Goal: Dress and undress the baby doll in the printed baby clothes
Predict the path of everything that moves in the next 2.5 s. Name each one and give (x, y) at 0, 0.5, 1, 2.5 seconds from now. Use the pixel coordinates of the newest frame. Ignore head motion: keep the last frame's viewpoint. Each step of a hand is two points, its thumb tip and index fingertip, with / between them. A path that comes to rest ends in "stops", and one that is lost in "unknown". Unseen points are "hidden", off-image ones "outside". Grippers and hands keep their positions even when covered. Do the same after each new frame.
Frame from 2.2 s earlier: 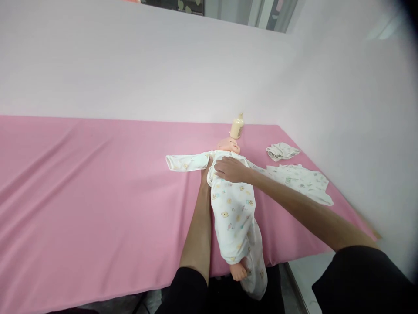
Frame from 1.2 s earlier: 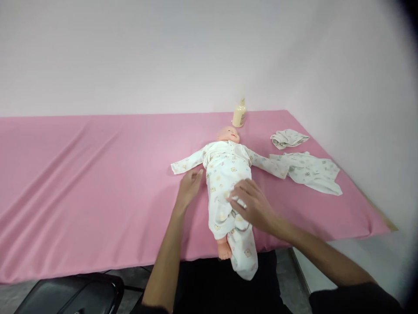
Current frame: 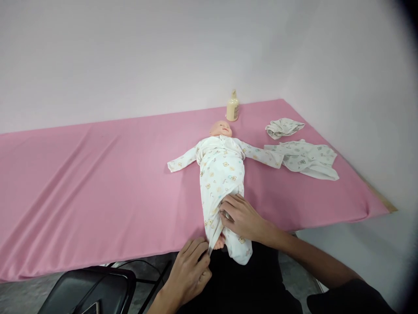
white printed baby pants: (223, 194) (222, 191) (224, 197) (220, 203)
left hand: (203, 262)/(210, 264) (212, 250)/(221, 247) (202, 258)/(207, 255) (236, 158)/(233, 148)
right hand: (224, 213)/(224, 217) (226, 239)/(222, 234) (241, 227)/(237, 220) unknown

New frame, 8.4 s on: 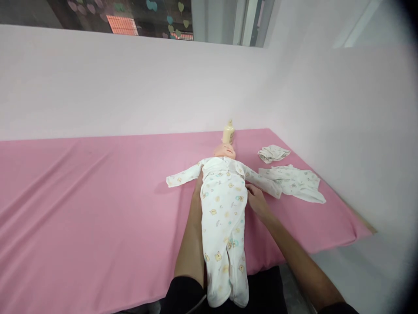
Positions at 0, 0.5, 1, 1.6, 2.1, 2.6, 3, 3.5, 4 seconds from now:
white printed baby pants: (224, 231) (225, 234) (226, 232) (232, 239) (232, 239) (232, 239) (233, 241) (229, 241) (228, 240)
white printed long-sleeve baby top: (223, 167) (223, 167) (223, 167) (226, 173) (226, 177) stops
right hand: (244, 189)/(240, 187) (243, 189)/(241, 186) (244, 177)/(244, 178) (243, 180)/(242, 175) (246, 192)/(243, 192) (251, 196)/(252, 204) (249, 232)/(247, 220) (239, 245)/(244, 216) (241, 241)/(246, 214)

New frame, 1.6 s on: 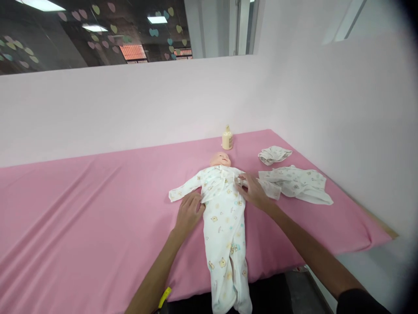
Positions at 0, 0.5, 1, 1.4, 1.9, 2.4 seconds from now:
left hand: (199, 204)/(201, 203) (199, 211)/(199, 212) (200, 211)/(200, 214) (221, 255)/(203, 229) (215, 255)/(194, 229) (209, 259)/(201, 231)
right hand: (239, 184)/(238, 179) (242, 196)/(240, 196) (248, 200)/(250, 208) (246, 237)/(245, 225) (236, 250)/(242, 220) (237, 247)/(244, 218)

